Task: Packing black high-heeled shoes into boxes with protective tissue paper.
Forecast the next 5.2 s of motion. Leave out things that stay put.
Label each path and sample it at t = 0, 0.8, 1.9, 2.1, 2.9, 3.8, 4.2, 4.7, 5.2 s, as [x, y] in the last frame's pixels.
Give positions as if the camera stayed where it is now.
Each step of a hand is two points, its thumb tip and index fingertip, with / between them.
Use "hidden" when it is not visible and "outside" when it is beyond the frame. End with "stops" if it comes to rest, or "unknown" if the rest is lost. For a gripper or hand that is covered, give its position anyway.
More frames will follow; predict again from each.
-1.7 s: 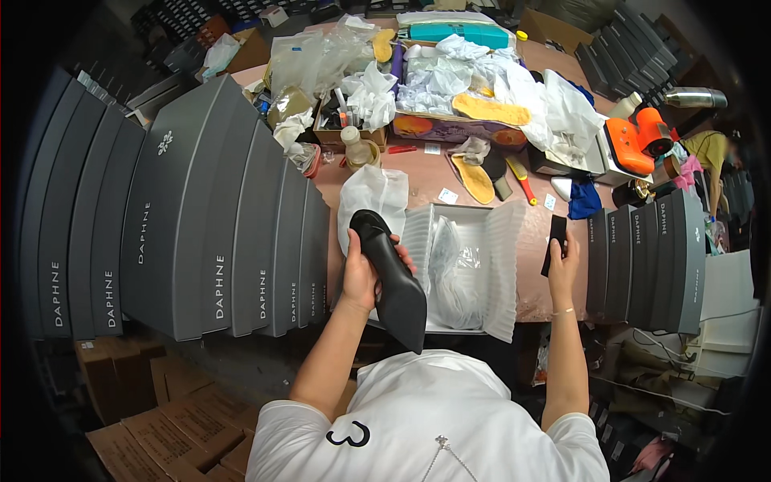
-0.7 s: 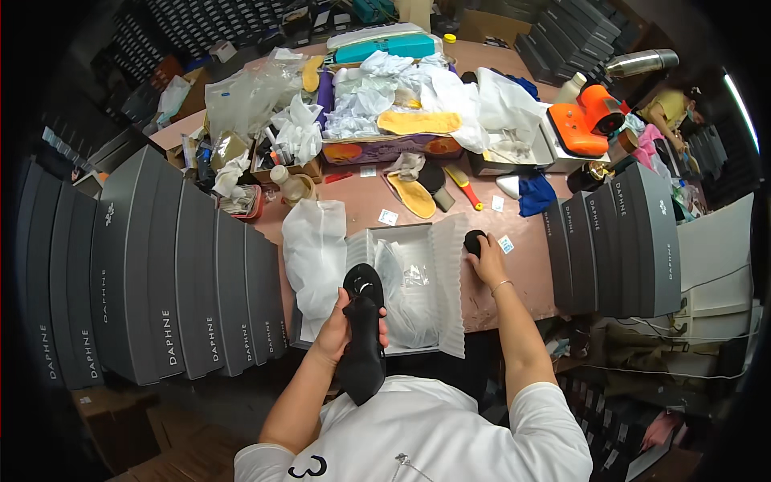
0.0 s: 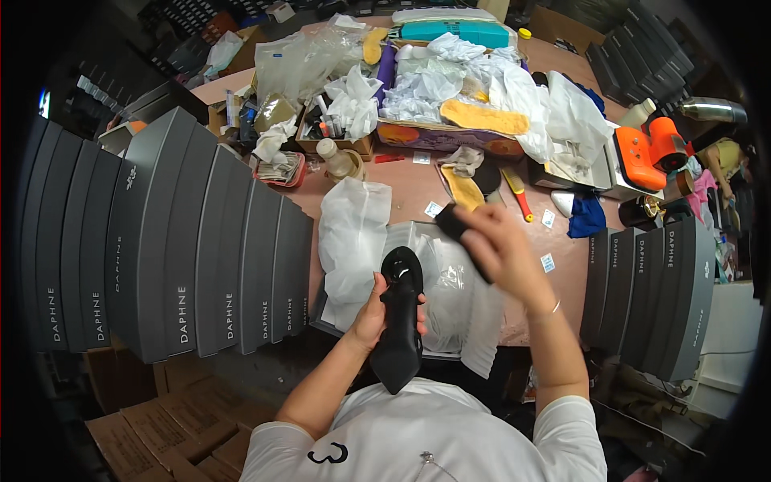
black high-heeled shoe: [399, 317] [395, 328] [387, 313] [398, 302] [383, 314] [387, 296] [431, 264] [486, 279] [477, 301]
black wiping cloth: [464, 236] [412, 293] [532, 220] [583, 227] stops
white translucent shoe bag: [353, 239] [353, 239] [353, 239] [353, 239] [353, 239] [353, 239] [353, 239] [363, 236] [402, 216]
left hand: [370, 272]/[420, 298] [359, 290]/[412, 306] [398, 333]/[404, 323] [399, 324]/[401, 290] [327, 281]/[343, 270] [377, 295]/[400, 282] [400, 278]/[389, 246] [372, 188]/[371, 174] [381, 212]/[368, 217]
right hand: [467, 238]/[461, 211] [413, 337]/[401, 316] [467, 259]/[490, 210] [436, 302]/[424, 281] [457, 329]/[427, 329] [383, 380]/[392, 350] [426, 347]/[435, 306] [530, 326]/[495, 304] [535, 367]/[496, 347]

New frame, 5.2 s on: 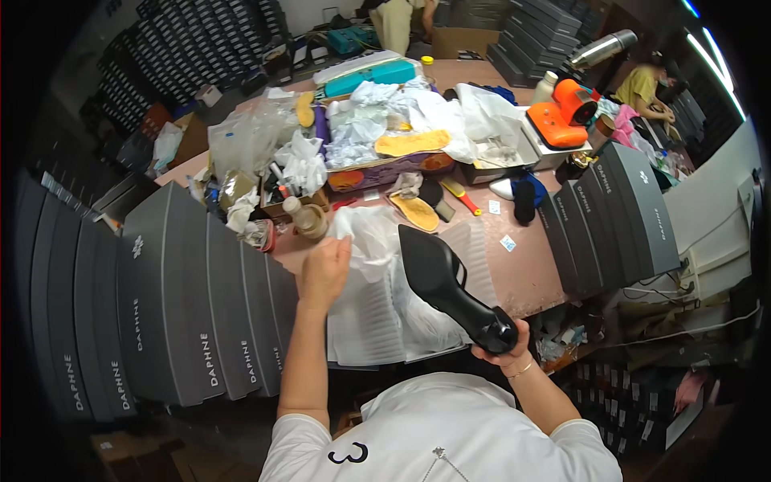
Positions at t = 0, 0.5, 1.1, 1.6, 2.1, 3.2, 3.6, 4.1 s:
black high-heeled shoe: [455, 293] [404, 334] [393, 298] [499, 246] [502, 246] [502, 246] [499, 205] [334, 310]
white translucent shoe bag: [367, 241] [363, 291] [421, 298] [509, 251] [509, 256] [509, 256] [514, 231] [344, 319]
white ribbed foam wrapping sheet: [398, 307] [398, 307] [398, 307] [416, 298] [390, 307] [432, 296] stops
shoe wrapped in a white bag: [425, 313] [425, 313] [425, 313] [425, 313] [403, 296] hidden hidden hidden
left hand: [350, 243]/[341, 252] [330, 332]/[333, 323] [454, 400]/[471, 390] [372, 353]/[381, 355] [408, 364]/[408, 346] [428, 319]/[428, 293] [420, 250]/[424, 244] [351, 331]/[341, 307]
right hand: [524, 317]/[484, 315] [435, 343]/[417, 340] [412, 338]/[410, 313] [501, 290]/[501, 279] [413, 334]/[420, 325] [544, 244]/[545, 221] [530, 180]/[522, 165] [425, 351]/[405, 341]

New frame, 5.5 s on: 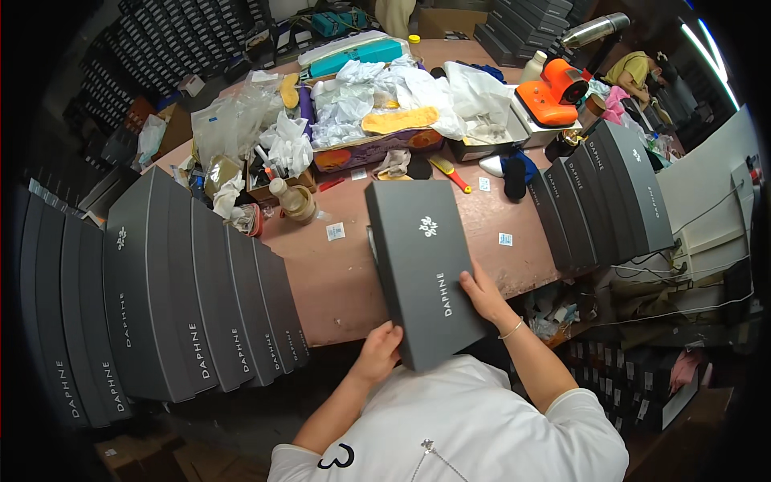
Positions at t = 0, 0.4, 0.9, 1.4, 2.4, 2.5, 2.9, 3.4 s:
gray shoebox base: [418, 283] [405, 277] [580, 207] [645, 199] hidden hidden hidden hidden
gray DAPHNE shoebox lid: [428, 268] [409, 269] [575, 193] [669, 188] hidden hidden hidden hidden
left hand: [396, 326]/[410, 329] [392, 302]/[389, 295] [516, 245]/[529, 232] [600, 195]/[596, 182] [552, 151]/[554, 136] [551, 145]/[553, 129] [591, 197]/[594, 167] [575, 421]/[598, 406]
right hand: [460, 273]/[458, 249] [429, 264]/[437, 262] [588, 316]/[625, 247] [701, 233]/[690, 216] [567, 336]/[565, 336] [562, 337]/[562, 337] [527, 368]/[526, 370] [562, 430]/[589, 426]

